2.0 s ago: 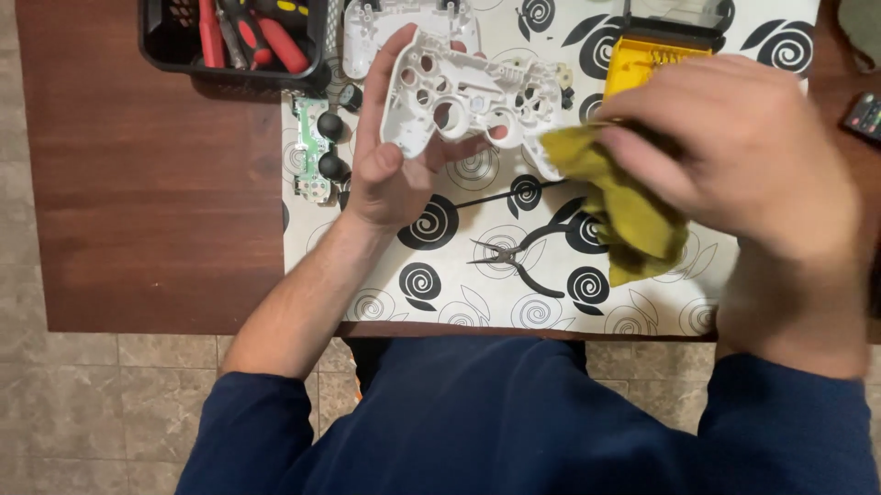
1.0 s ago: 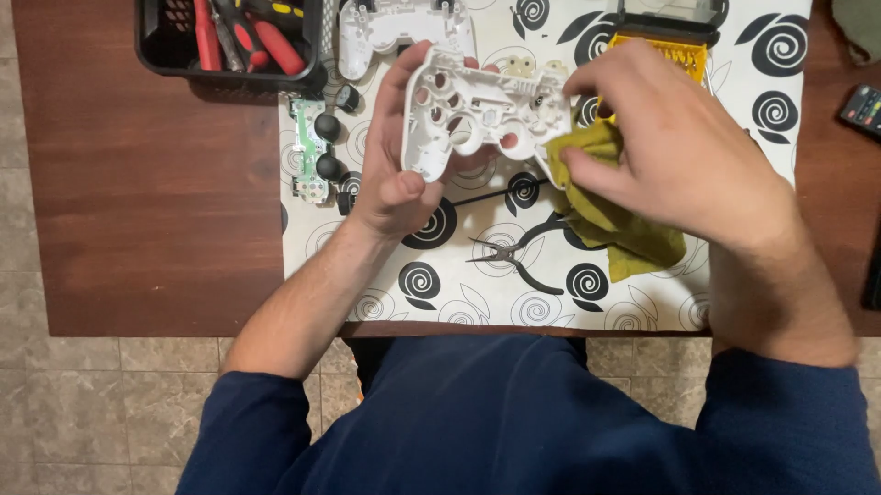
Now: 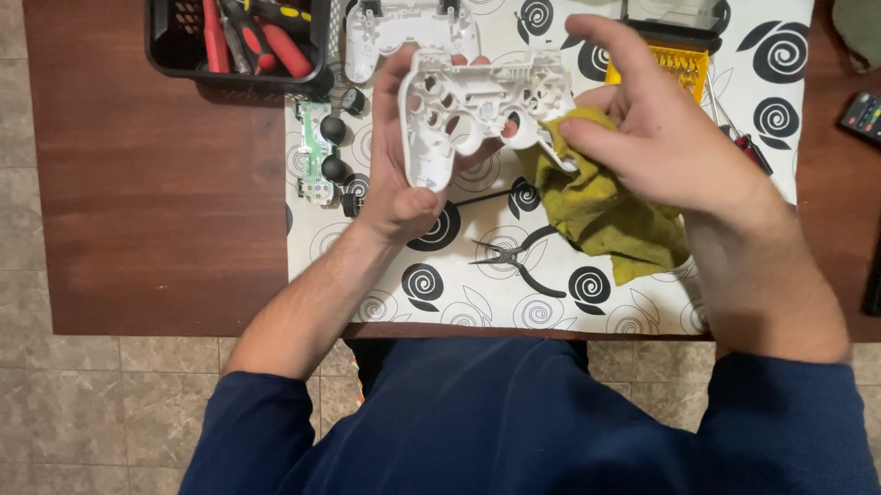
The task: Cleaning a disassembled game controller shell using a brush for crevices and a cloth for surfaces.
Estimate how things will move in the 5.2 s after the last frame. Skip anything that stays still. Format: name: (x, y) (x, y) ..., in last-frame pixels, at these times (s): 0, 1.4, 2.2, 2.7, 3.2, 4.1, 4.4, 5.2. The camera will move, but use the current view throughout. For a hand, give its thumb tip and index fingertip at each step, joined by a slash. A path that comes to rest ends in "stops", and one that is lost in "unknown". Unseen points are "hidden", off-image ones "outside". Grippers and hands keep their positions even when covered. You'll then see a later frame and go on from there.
white controller front shell with button holes: (487, 104) (501, 88) (485, 81) (503, 110) (499, 100) (491, 95) (483, 86) (497, 165)
yellow-green cloth: (606, 203) (606, 189) (717, 183) (639, 196) (634, 201) (687, 193) (692, 166) (692, 166)
thin black brush: (519, 191) (519, 191) (519, 191) (519, 191) (519, 191) (519, 191) (519, 191) (540, 233)
left hand: (445, 196)/(412, 53) (449, 199)/(408, 61) (423, 191)/(383, 46) (468, 209)/(429, 80) (457, 199)/(411, 66) (427, 184)/(387, 39) (410, 180)/(383, 39) (445, 230)/(445, 136)
right hand: (565, 127)/(560, 32) (576, 95)/(569, 21) (735, 93)/(725, 70) (581, 131)/(588, 72) (591, 127)/(579, 70) (676, 135)/(692, 47) (585, 211)/(573, 183) (580, 238)/(560, 124)

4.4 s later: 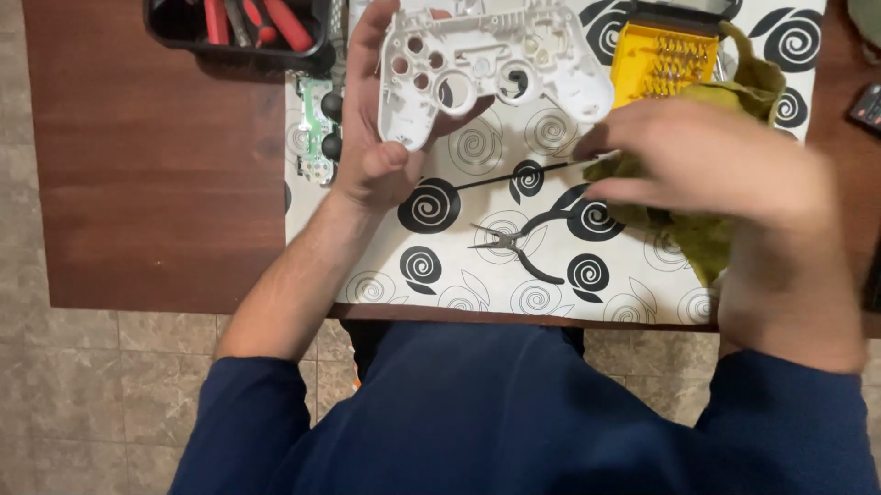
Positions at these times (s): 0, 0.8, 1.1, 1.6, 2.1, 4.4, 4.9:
white controller front shell with button holes: (489, 60) (500, 146) (497, 145) (503, 161) (505, 163) (527, 75) hidden
white controller back shell with black triggers: (420, 4) hidden hidden hidden hidden hidden (476, 202)
thin black brush: (524, 173) (541, 218) (540, 225) stops
left hand: (411, 155)/(388, 9) (445, 211)/(448, 115) (443, 206)/(447, 110) (450, 217)/(461, 127) (447, 208)/(453, 114) unknown
right hand: (587, 195)/(577, 167) (581, 223)/(566, 106) (578, 214)/(560, 116) (576, 218)/(570, 184) (575, 223)/(568, 189) (594, 139)/(599, 114) unknown

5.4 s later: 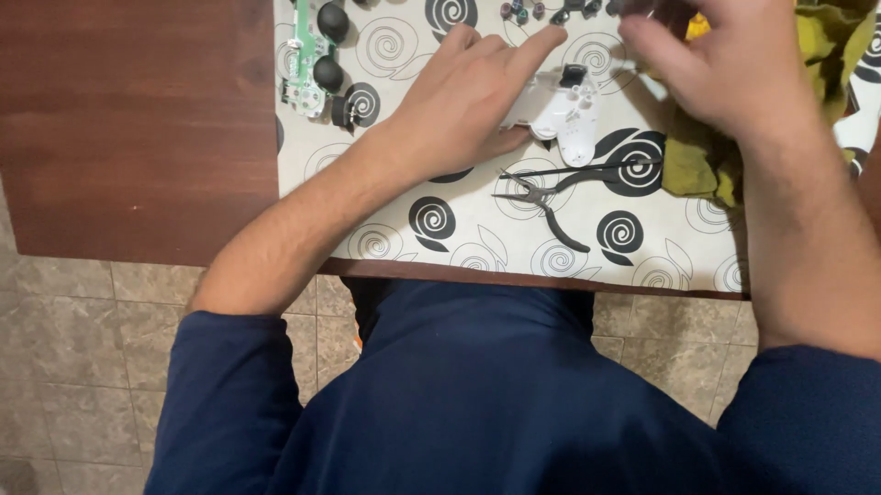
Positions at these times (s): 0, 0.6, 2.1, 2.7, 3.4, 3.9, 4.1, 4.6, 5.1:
white controller back shell with black triggers: (540, 107) (525, 96) (537, 88) (553, 66) (551, 67) (551, 69) (552, 71) (548, 78) (542, 85)
left hand: (529, 130)/(557, 37) (468, 62)/(483, 22) (480, 30)/(482, 40) (480, 35)/(482, 6) (478, 16)/(484, 19) (483, 25)/(486, 25) (480, 22)/(480, 30) (486, 30)/(482, 28) (475, 27)/(467, 40)
right hand: (636, 18)/(646, 8) (589, 111)/(599, 32) (600, 119)/(615, 27) (623, 63)/(671, 1) (621, 63)/(670, 3) (620, 64)/(670, 3) (620, 67)/(667, 1) (621, 73)/(669, 19) (611, 85)/(654, 25)

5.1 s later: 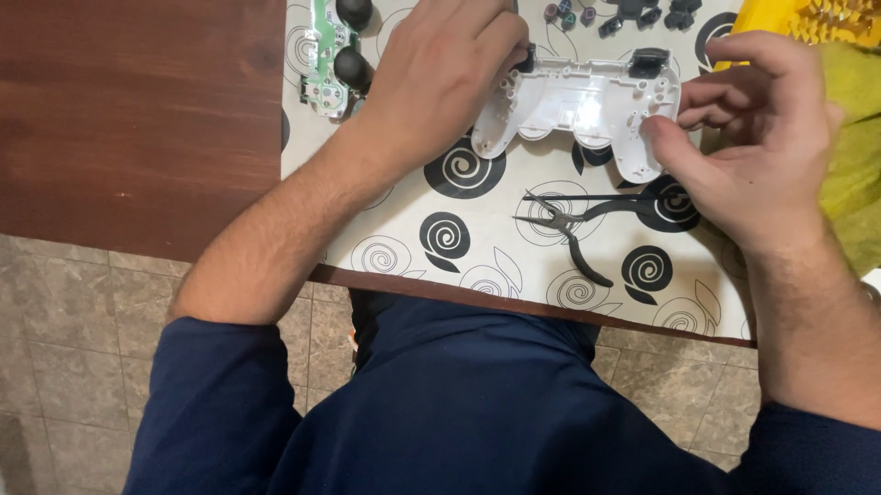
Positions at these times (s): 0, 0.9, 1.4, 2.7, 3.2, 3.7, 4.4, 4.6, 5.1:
white controller back shell with black triggers: (578, 106) (560, 120) (549, 127) stops
left hand: (511, 34)/(500, 49) (508, 64)/(490, 68) (506, 73)/(496, 68) (499, 80)/(508, 76) (496, 81)/(510, 77) (497, 81)/(514, 73) (500, 77)/(513, 74) (513, 72)/(532, 58) (514, 79)/(524, 57)
right hand: (654, 112)/(715, 54) (629, 141)/(647, 63) (620, 141)/(638, 56) (615, 142)/(624, 72) (612, 146)/(619, 85) (612, 145)/(620, 83) (611, 145)/(616, 85) (614, 145)/(621, 84) (618, 144)/(628, 80)

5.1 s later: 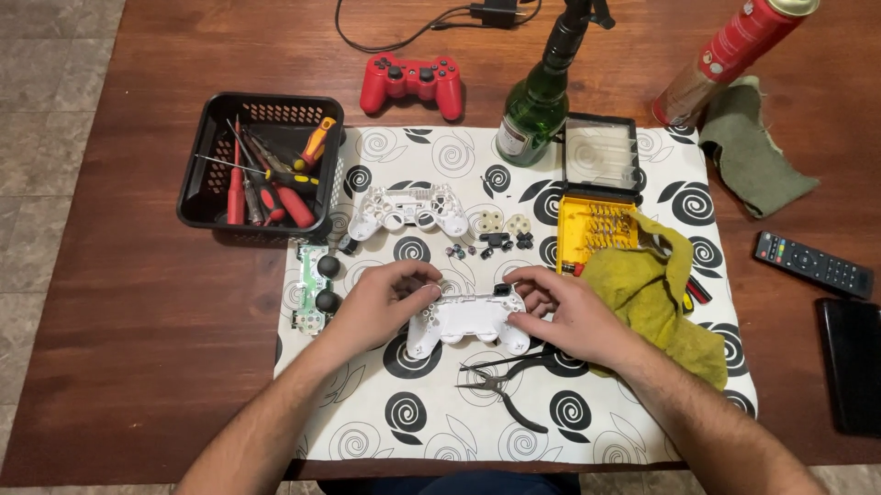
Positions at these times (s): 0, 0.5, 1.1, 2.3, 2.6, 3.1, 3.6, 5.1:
white controller back shell with black triggers: (468, 318) (470, 314) (480, 278) (483, 273) (488, 266) (507, 240) (471, 285) (492, 261)
left hand: (433, 292)/(438, 278) (434, 289)/(436, 267) (440, 290)/(437, 250) (438, 285)/(449, 273) (441, 296)/(440, 283) (407, 259)/(413, 262) (459, 294)/(439, 264) (442, 296)/(438, 265)
right hand: (516, 319)/(509, 279) (520, 317)/(516, 277) (528, 296)/(537, 241) (524, 288)/(519, 284) (531, 282)/(527, 279) (545, 264)/(543, 263) (514, 300)/(510, 289) (537, 276)/(531, 265)

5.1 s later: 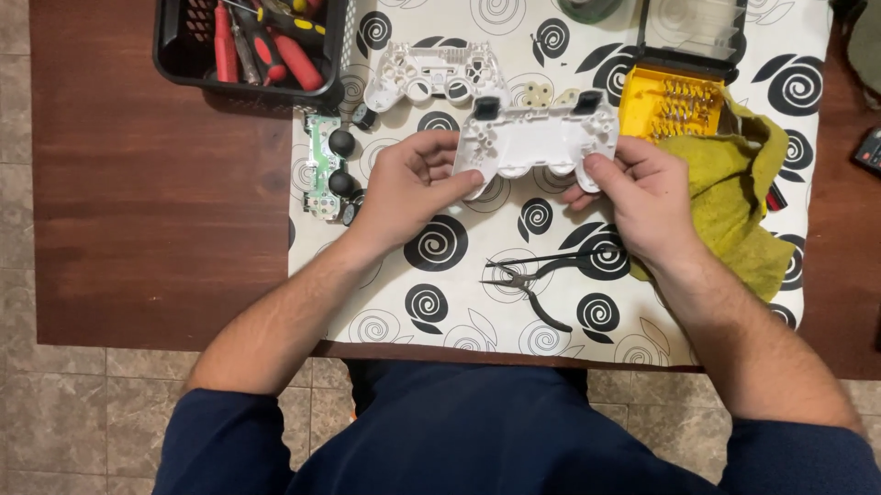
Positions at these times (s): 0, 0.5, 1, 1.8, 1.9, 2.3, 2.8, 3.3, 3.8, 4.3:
white controller back shell with black triggers: (537, 142) (563, 117) (529, 152) (516, 166) (510, 174) (505, 193) (506, 196) (505, 197) (504, 197) (505, 185)
left hand: (475, 180)/(472, 144) (438, 131)/(446, 130) (455, 150)/(449, 116) (454, 161)/(453, 135) (451, 167)/(453, 147) (447, 182)/(452, 165) (445, 185)/(450, 169) (443, 184)/(448, 168) (444, 184)/(449, 169) (439, 175)/(448, 160)
right hand: (587, 163)/(581, 150) (611, 148)/(605, 134) (584, 174)/(582, 166) (590, 172)/(584, 168) (581, 182)/(579, 176) (571, 199)/(569, 197) (570, 203)/(569, 202) (568, 202)/(568, 202) (568, 202)/(568, 202) (575, 196)/(572, 189)

